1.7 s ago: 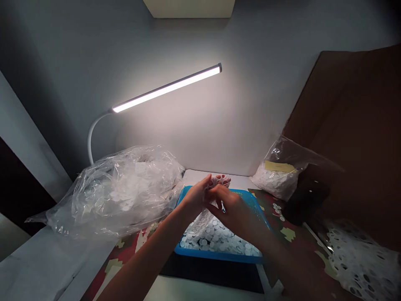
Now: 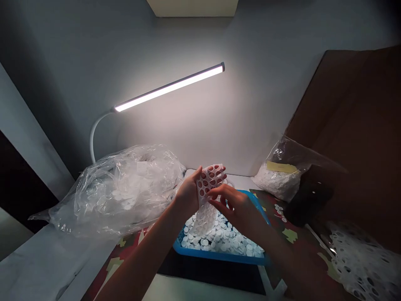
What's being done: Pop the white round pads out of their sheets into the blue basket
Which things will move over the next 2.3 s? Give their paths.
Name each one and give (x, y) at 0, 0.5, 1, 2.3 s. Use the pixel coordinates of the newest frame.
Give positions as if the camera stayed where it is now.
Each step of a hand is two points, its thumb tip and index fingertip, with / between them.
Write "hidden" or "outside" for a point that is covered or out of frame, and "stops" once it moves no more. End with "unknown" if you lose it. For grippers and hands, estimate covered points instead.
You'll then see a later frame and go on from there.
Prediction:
white perforated pad sheet: (206, 199) (205, 194) stops
left hand: (203, 167)/(220, 166) (202, 168)/(216, 166) (198, 167)/(212, 163) (200, 168)/(211, 163)
right hand: (213, 201)/(210, 197) (209, 213)/(207, 217) (211, 207)/(211, 206) (212, 202)/(214, 204)

